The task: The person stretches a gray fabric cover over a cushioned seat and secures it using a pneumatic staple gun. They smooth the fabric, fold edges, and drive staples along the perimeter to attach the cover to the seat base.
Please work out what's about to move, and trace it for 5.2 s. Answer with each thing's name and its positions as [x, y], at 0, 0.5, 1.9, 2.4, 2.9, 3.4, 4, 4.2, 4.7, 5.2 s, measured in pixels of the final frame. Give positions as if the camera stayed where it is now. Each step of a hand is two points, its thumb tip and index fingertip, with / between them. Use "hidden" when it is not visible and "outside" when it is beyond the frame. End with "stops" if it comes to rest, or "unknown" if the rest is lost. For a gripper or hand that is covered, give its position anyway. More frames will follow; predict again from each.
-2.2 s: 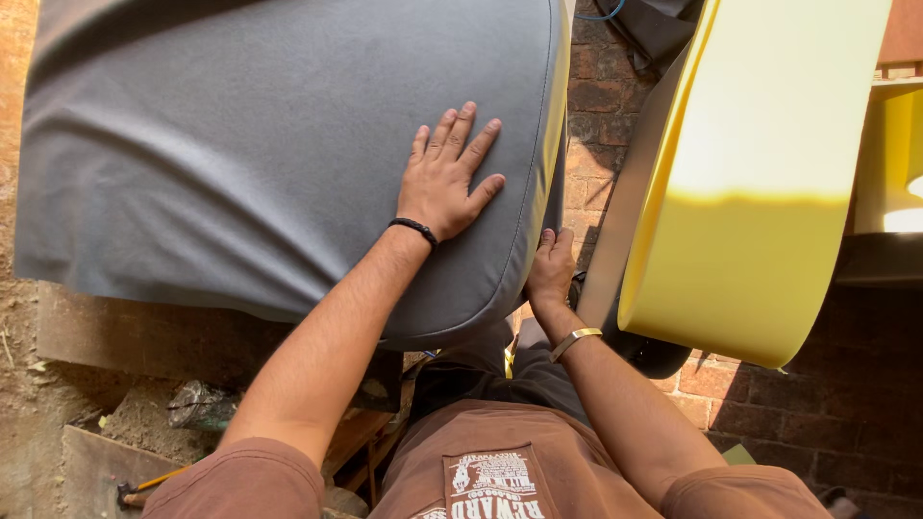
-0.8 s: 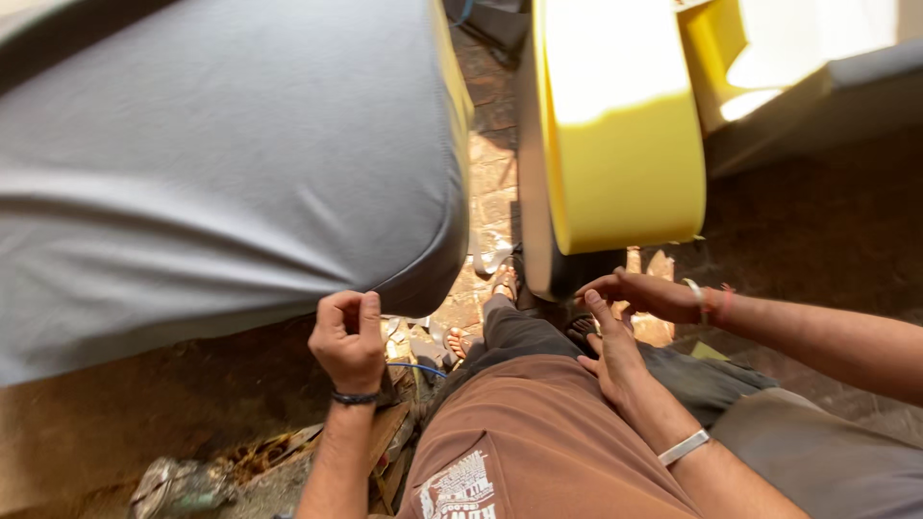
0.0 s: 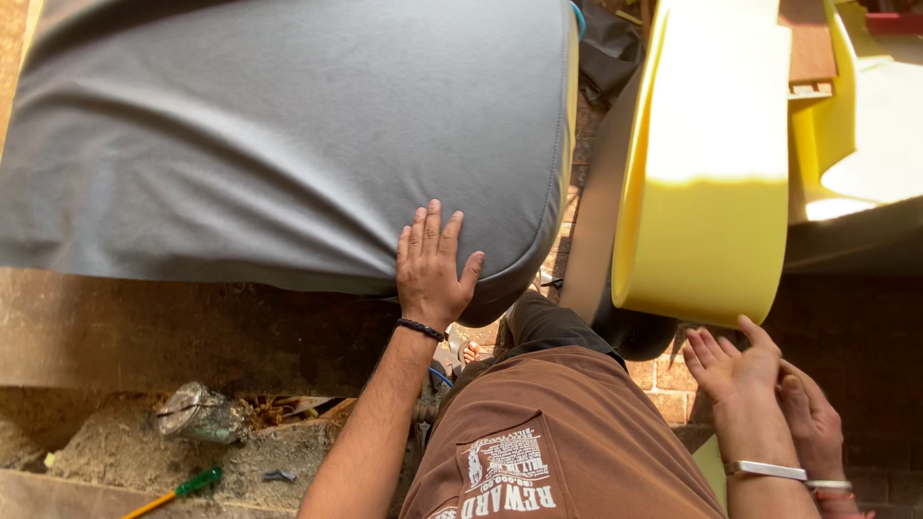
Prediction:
gray fabric seat cover: [288, 144] [361, 111] [305, 111] [263, 116] [261, 120] [257, 125] [235, 185] [226, 193] [226, 200] [233, 200]
left hand: [478, 252]/[454, 213] [430, 215]/[429, 202] [446, 330]/[443, 332] [427, 313]/[422, 314] [429, 316]/[416, 318] [414, 316]/[404, 309] [343, 299]/[344, 302] [342, 301]/[340, 299] [336, 307]/[338, 306] [317, 310]/[339, 315]
right hand: [737, 316]/[714, 325] [457, 157]/[421, 119] [302, 145]/[245, 145] [416, 250]/[380, 291] [338, 278]/[325, 270] [367, 289]/[344, 290] [322, 312]/[309, 314] [325, 303]/[310, 314] [307, 310]/[296, 330] [367, 232]/[311, 264]

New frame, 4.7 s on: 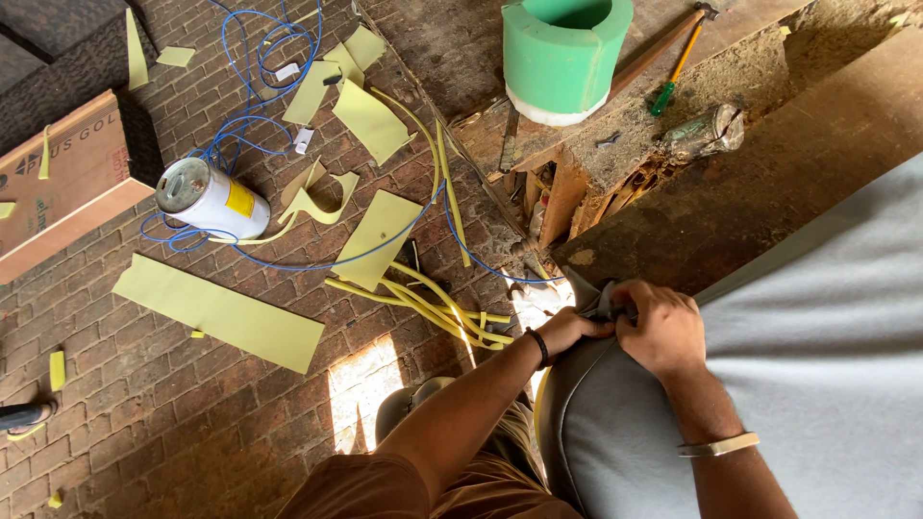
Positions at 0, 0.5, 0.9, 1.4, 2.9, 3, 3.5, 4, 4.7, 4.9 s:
gray fabric seat cover: [800, 368] [790, 375] outside [895, 505] [913, 404] outside [919, 380] [887, 356] [919, 368] [920, 377]
left hand: [610, 329]/[612, 329] [623, 316]/[605, 321] [647, 422]/[667, 378] [895, 387]/outside outside outside outside outside outside outside
right hand: [624, 317]/[619, 294] [623, 430]/[649, 364] [690, 372]/[729, 324] outside outside outside outside outside outside outside

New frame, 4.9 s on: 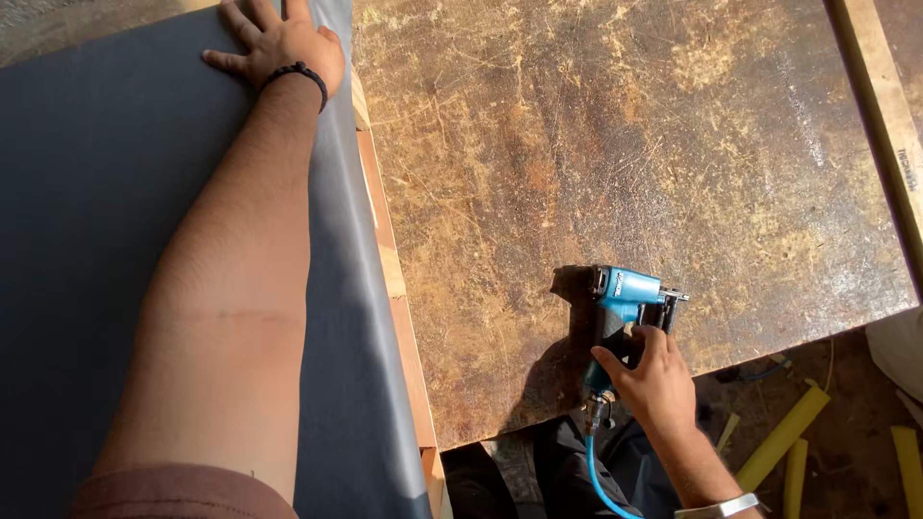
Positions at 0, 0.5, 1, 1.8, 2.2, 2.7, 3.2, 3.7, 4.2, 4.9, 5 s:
gray fabric seat cover: [144, 317] [158, 328] [153, 288] [156, 299] [154, 316] [156, 307] [138, 291] [147, 291] [153, 281] stops
blue pneumatic staple gun: [629, 326] [530, 191] [388, 64] [420, 112] [510, 214] [462, 125] [391, 99] [466, 114] stops
left hand: [326, 32]/outside [323, 50]/outside [324, 68]/outside [332, 115]/outside [308, 94]/outside [285, 27]/outside stops
right hand: [600, 351]/[645, 328] [512, 208]/[518, 214] [381, 72]/[377, 80] [406, 118]/[397, 129] [485, 222]/[497, 225] [443, 133]/[450, 146] [379, 121]/[384, 128] [423, 163]/[445, 109] [303, 88]/[320, 46] [309, 83]/[322, 34] [301, 95]/[325, 43]

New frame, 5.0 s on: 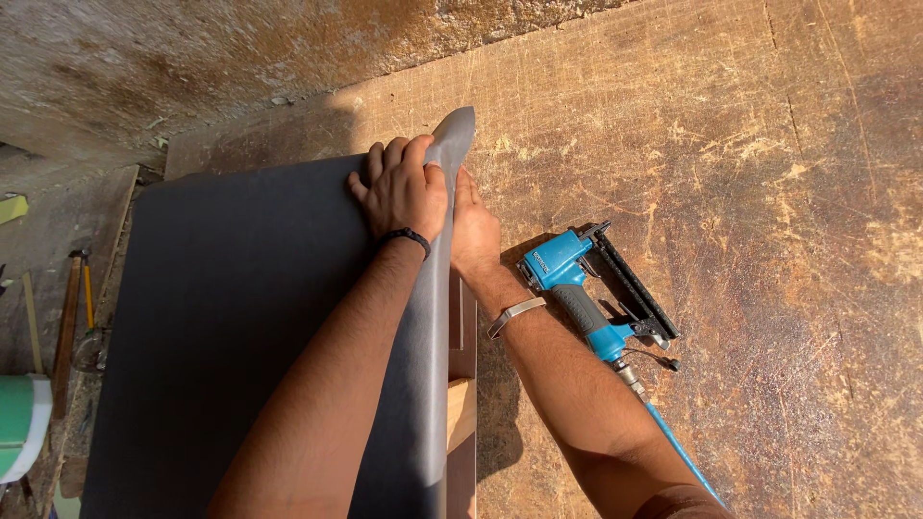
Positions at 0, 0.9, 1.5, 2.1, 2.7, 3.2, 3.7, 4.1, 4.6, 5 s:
gray fabric seat cover: [267, 375] [264, 367] [263, 369] [271, 365] [262, 388] [275, 380] [272, 410] [265, 414] [265, 407] [257, 425]
left hand: [430, 166]/[427, 140] [424, 164]/[421, 136] [422, 162]/[412, 128] [454, 168]/[466, 153] [436, 180]/[441, 166] [464, 218]/[470, 212] [482, 263]/[479, 254] [495, 278]/[496, 259] [507, 266]/[503, 261] [475, 320]/[473, 312]
right hand: [435, 214]/[468, 168] [452, 232]/[458, 164] [472, 128]/[465, 151] [492, 159]/[480, 172] [481, 156]/[475, 168] [514, 188]/[509, 203] [516, 185]/[510, 205] [535, 226]/[527, 246] [542, 252]/[521, 265] [586, 301]/[594, 304]

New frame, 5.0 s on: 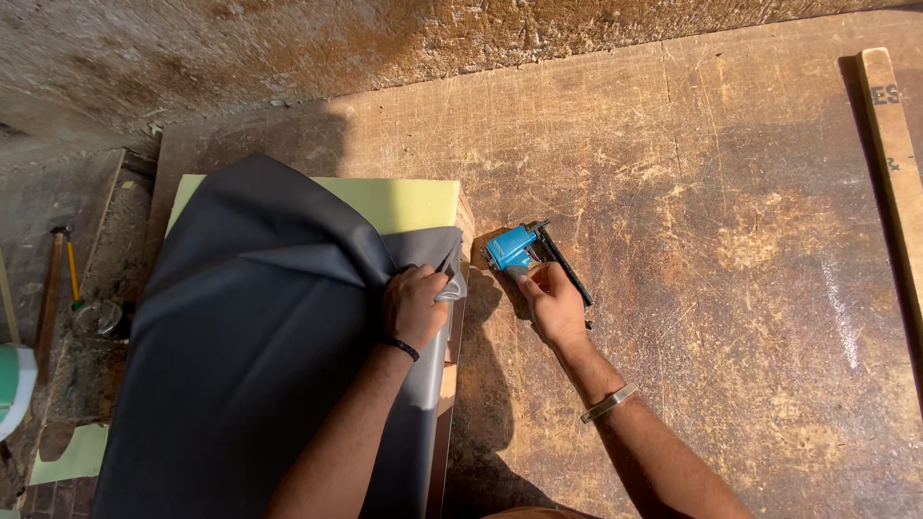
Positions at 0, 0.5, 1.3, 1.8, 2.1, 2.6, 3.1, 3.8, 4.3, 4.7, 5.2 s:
blue pneumatic staple gun: [534, 268] [531, 274] [503, 203] [487, 196] [496, 203] [491, 209] [498, 212] [494, 187] [491, 192] [518, 202] [486, 198]
left hand: [443, 294]/[443, 288] [458, 220]/[433, 212] [447, 212]/[438, 206] [432, 204]/[426, 193] [467, 250]/[446, 242] [468, 250]/[452, 252] [467, 246]/[453, 252] [466, 251]/[448, 247] [466, 247]/[450, 244] [465, 249]/[446, 228] [461, 243]/[449, 230]
right hand: [527, 283]/[533, 287] [522, 315]/[533, 275] [517, 226]/[524, 214] [506, 207]/[517, 200] [512, 223]/[515, 210] [504, 226]/[514, 216] [514, 227]/[519, 215] [513, 199]/[524, 193] [505, 204]/[518, 197] [528, 226]/[538, 226] [504, 217]/[506, 205]

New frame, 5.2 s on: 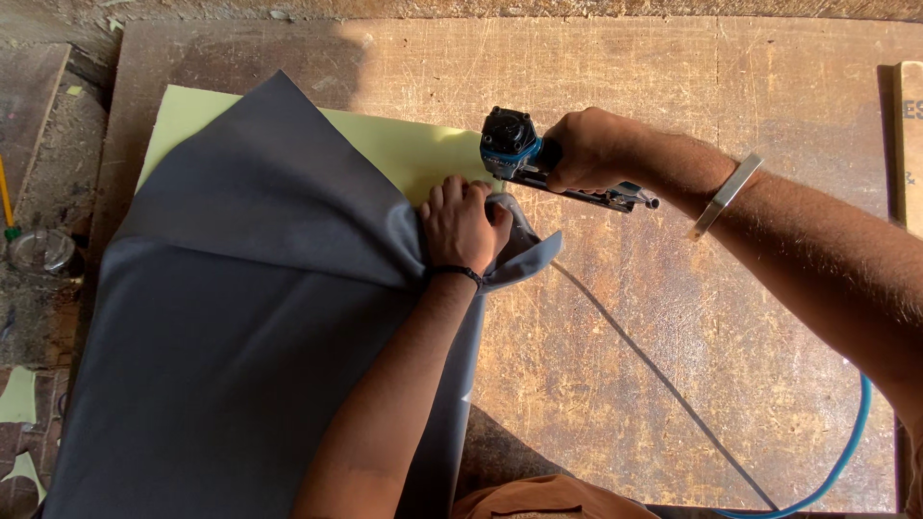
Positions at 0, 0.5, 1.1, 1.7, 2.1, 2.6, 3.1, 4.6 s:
gray fabric seat cover: [281, 332] [281, 337] [283, 337] [295, 327] [299, 284] [300, 283] [299, 293] [297, 284]
blue pneumatic staple gun: [545, 161] [579, 184] [633, 276] [642, 275] [642, 275] [642, 275] [632, 282] [561, 278]
left hand: [498, 207]/[486, 191] [491, 202]/[482, 192] [484, 209]/[482, 181] [442, 203]/[452, 190] [435, 112]/[439, 110] [497, 171]/[481, 133] [496, 164]/[477, 155] [487, 134]/[479, 130]
right hand: [554, 185]/[554, 172] [573, 205]/[581, 197] [606, 306]/[622, 259] [512, 196]/[509, 187] [509, 99]/[501, 115] [491, 105]/[482, 121] [579, 303]/[623, 274] [540, 289]/[550, 282]

